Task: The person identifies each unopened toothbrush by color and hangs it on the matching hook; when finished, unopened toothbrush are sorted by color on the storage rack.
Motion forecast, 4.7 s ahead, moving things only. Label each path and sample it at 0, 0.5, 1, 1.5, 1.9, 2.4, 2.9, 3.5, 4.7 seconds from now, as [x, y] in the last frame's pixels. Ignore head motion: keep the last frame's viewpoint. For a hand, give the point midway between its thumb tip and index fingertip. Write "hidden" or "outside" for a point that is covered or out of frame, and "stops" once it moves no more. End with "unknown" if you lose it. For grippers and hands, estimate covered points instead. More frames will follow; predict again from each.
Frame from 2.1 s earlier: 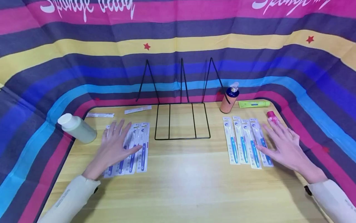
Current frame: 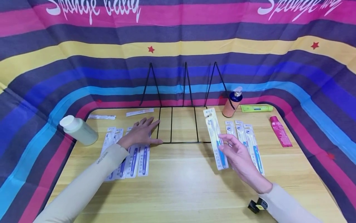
packaged blue toothbrush: [216, 139] [200, 120] [190, 106] [188, 87] [186, 83] stops
packaged blue toothbrush: [254, 149] [254, 149] [254, 149] [254, 149] [254, 149] [254, 149] [254, 149] [256, 151] [263, 146]
right hand: [220, 142] [204, 127] [193, 114] [188, 92] [193, 92] [217, 107] [254, 122] [259, 143] [261, 142]

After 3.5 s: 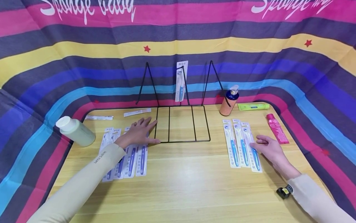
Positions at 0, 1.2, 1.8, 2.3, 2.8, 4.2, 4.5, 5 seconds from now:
packaged blue toothbrush: [251, 147] [259, 142] [218, 129] [206, 117] [192, 111] [188, 90] stops
right hand: [255, 140] [258, 139] [222, 136] [207, 126] [192, 117] [215, 111] [236, 120] [244, 137]

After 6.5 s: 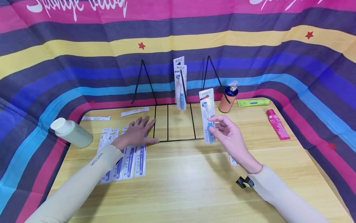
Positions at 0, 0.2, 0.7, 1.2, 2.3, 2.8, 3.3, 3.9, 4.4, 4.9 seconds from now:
packaged blue toothbrush: [209, 116] [201, 111] [186, 107] [183, 95] [181, 78] stops
packaged blue toothbrush: [234, 161] [234, 161] [234, 161] [234, 161] [234, 161] [230, 141] [227, 138] [200, 127] [190, 112] [184, 106]
right hand: [210, 125] [203, 121] [189, 115] [184, 102] [234, 132] [234, 142] [230, 139] [204, 134] [195, 122] [187, 115]

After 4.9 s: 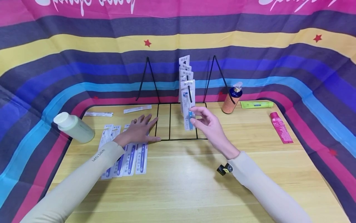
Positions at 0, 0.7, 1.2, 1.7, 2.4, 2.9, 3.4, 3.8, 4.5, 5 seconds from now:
packaged purple toothbrush: [105, 138] [105, 138] [105, 138] [105, 138] [100, 150] [100, 140] [123, 129] [136, 129] [144, 116] [147, 90]
right hand: [191, 115] [203, 119] [207, 127] [207, 128] unknown

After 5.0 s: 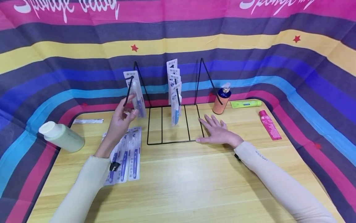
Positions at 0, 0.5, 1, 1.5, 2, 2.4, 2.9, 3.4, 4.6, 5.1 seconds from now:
packaged purple toothbrush: [136, 95] [138, 86] stops
packaged purple toothbrush: [98, 165] [98, 165] [98, 165] [98, 165] [101, 161] [100, 162] [98, 157] [101, 136] [131, 124] [136, 100]
left hand: [133, 102] [136, 91] [122, 101] [104, 135] [99, 154] [98, 156] [95, 151] [96, 135] [123, 128] [132, 104]

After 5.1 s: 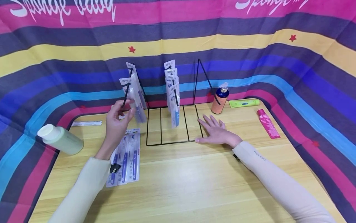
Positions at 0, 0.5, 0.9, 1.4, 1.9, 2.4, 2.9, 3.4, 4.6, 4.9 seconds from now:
packaged purple toothbrush: [134, 101] [135, 92] stops
packaged purple toothbrush: [113, 177] [113, 177] [113, 177] [113, 177] [109, 164] [106, 159] [108, 141] [120, 137] [134, 101] [133, 98]
left hand: [130, 105] [128, 97] [114, 118] [114, 147] [111, 156] [101, 154] [103, 142] [117, 143] [130, 107] [127, 109]

